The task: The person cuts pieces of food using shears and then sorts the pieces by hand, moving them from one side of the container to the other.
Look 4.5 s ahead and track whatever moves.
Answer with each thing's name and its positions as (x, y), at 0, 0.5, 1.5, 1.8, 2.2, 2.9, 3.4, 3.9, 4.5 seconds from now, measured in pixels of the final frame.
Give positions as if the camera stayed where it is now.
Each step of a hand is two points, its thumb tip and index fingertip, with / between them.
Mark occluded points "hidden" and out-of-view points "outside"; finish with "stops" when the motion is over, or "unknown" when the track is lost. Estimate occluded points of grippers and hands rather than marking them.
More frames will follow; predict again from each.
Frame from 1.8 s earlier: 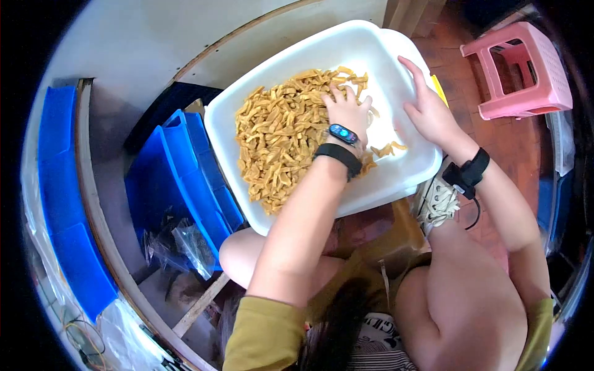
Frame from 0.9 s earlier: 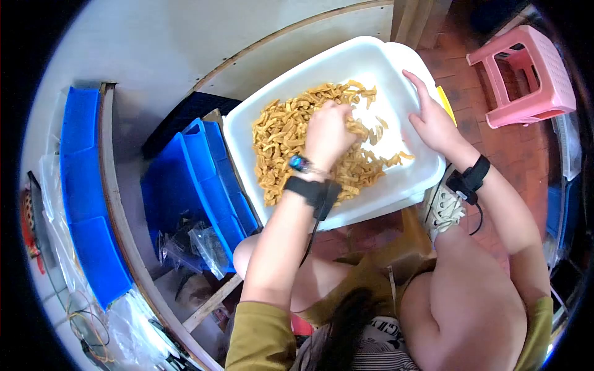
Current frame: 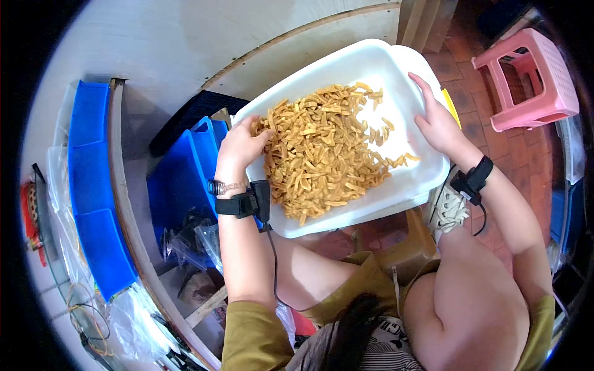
handful of yellow food strips: (396, 162) (396, 162) (396, 162) (396, 162) (415, 165) (415, 163) hidden hidden hidden
left hand: (270, 127)/(258, 115) (375, 103)/(366, 78) (396, 130)/(390, 127) (399, 126)/(394, 108) (416, 167)/(414, 159) (422, 164)/(414, 163) (386, 133)/(373, 134) (314, 112)/(330, 95) (379, 120)/(375, 108)

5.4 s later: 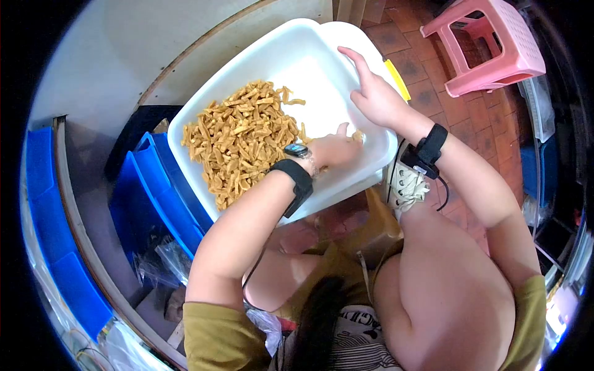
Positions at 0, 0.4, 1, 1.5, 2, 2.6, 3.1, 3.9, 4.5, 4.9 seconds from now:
left hand: (368, 144)/(351, 125) (362, 147)/(364, 134) (337, 161)/(330, 163) (253, 157)/(250, 159) (195, 164)/(196, 153) (173, 170)/(173, 155) (338, 152)/(347, 131) (193, 163)/(190, 147) (186, 167)/(174, 163) (185, 167)/(172, 162)
right hand: (360, 88)/(345, 49) (359, 88)/(344, 50) (358, 89)/(343, 48) (357, 87)/(340, 46) (356, 88)/(340, 47) (356, 86)/(340, 46) (357, 88)/(341, 46) (329, 112)/(292, 78) (320, 155)/(290, 117) (316, 157)/(293, 121)

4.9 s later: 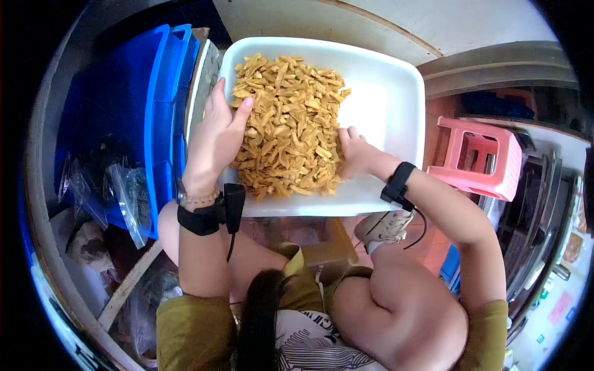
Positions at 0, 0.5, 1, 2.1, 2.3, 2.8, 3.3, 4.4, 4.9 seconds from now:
handful of yellow food strips: (338, 167) (340, 174) (339, 172) (244, 168) (246, 174) hidden hidden hidden hidden
left hand: (245, 96)/(218, 78) (247, 97)/(220, 79) (216, 87)/(214, 84) (203, 87)/(215, 90) (207, 87)/(217, 90) (211, 90)/(215, 89) stops
right hand: (344, 171)/(341, 129) (338, 185)/(334, 162) (334, 187)/(331, 170) (243, 183)/(239, 163) (251, 189)/(242, 166) (283, 154)/(254, 139) (349, 104)/(341, 84) (332, 76)/(328, 82) (335, 79)/(335, 78)

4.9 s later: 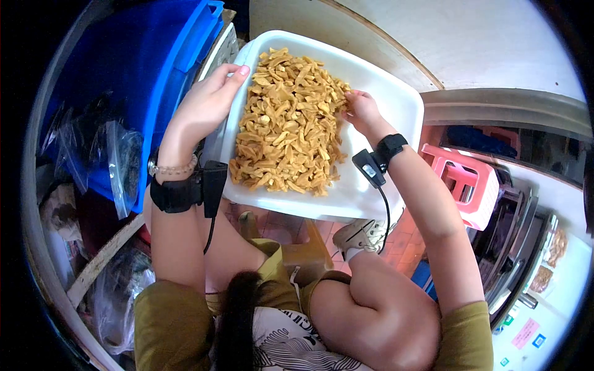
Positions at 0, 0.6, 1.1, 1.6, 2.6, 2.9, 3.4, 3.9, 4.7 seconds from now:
handful of yellow food strips: (343, 104) (344, 72) hidden hidden hidden hidden hidden hidden hidden
right hand: (345, 90)/(345, 89) (344, 69)/(347, 64) (328, 76)/(317, 60) (340, 111)/(342, 87) (351, 125)/(344, 105) (349, 158)/(340, 149) (361, 140)/(355, 120) (349, 172)/(332, 154) (335, 192)/(329, 184)

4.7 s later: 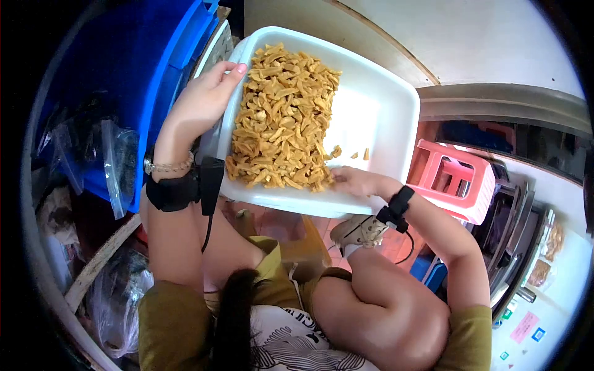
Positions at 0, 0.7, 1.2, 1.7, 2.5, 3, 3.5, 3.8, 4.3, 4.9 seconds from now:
right hand: (332, 188)/(326, 180) (292, 114)/(287, 102) (359, 140)/(353, 122) (341, 166)/(334, 159) (327, 184)/(325, 177) (366, 151)/(360, 147) (347, 169)/(331, 161) (350, 175)/(345, 167) (347, 184)/(343, 183) (362, 191)/(363, 189)

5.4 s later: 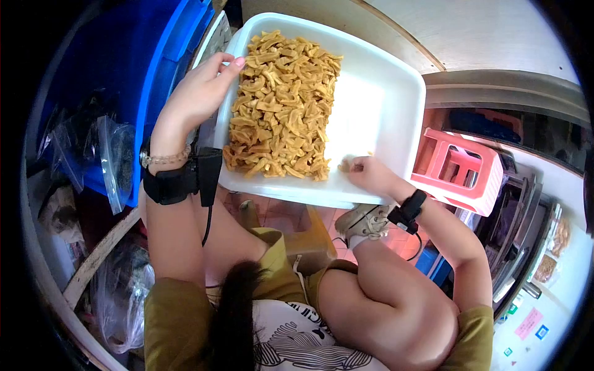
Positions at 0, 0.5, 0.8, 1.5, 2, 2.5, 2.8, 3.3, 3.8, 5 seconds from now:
small bunch of yellow food scraps: hidden (351, 169) (344, 166) (360, 172) (365, 142) hidden hidden hidden hidden hidden
small yellow food piece: hidden hidden hidden hidden hidden hidden hidden hidden (326, 156) (354, 159)
left hand: (240, 58)/(235, 61) (239, 59)/(234, 63) (240, 59)/(236, 62) (243, 60)/(236, 59) (242, 61)/(233, 59) (243, 66)/(231, 59) (244, 68)/(232, 54) stops
right hand: (349, 171)/(354, 171) (360, 129)/(351, 126) (345, 169)/(338, 156) (358, 172)/(357, 168) (364, 125)/(358, 132) (347, 137)/(338, 130) (346, 163)/(338, 150) (336, 169)/(334, 166) (326, 174)/(323, 162) (358, 159)/(359, 159)

